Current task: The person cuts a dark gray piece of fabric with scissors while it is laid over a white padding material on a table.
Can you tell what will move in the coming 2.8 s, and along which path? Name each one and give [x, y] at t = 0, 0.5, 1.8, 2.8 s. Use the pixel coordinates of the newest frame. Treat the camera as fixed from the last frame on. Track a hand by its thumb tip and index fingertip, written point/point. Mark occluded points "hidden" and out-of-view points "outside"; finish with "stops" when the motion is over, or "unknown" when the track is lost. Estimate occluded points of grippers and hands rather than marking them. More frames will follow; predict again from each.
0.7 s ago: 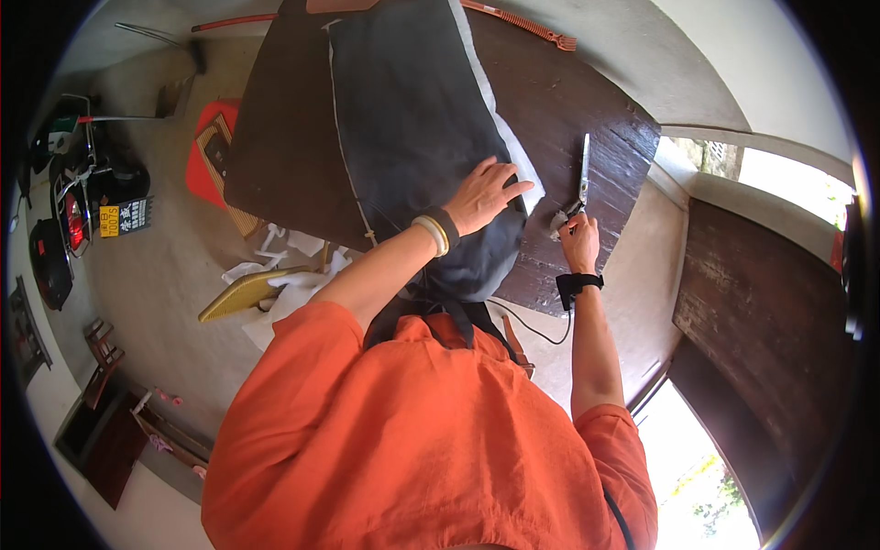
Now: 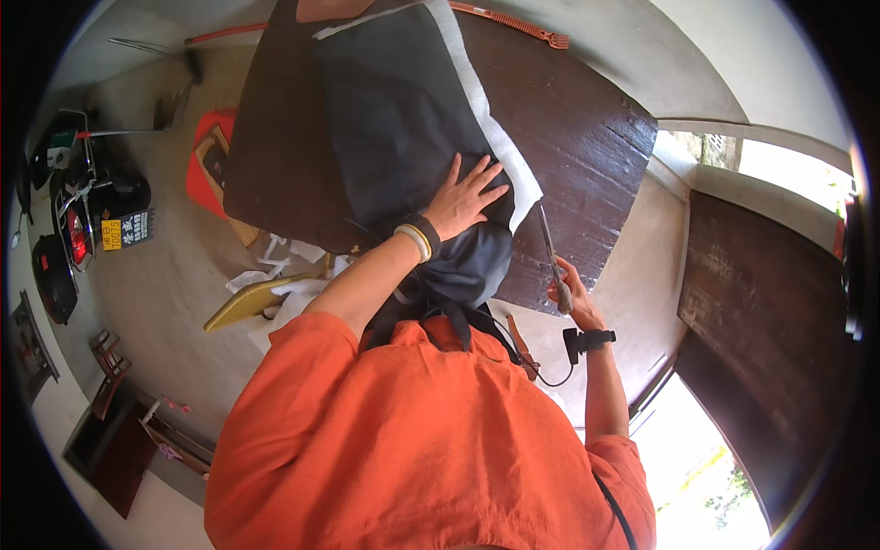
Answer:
metal scissors: [554, 267] [546, 268] [545, 244] [530, 210]
left hand: [486, 216]/[506, 185] [486, 213]/[510, 185] [486, 213]/[510, 193] [483, 210]/[485, 147]
right hand: [548, 289]/[557, 254] [541, 293]/[548, 257] [535, 264]/[542, 233] [519, 233]/[530, 204]

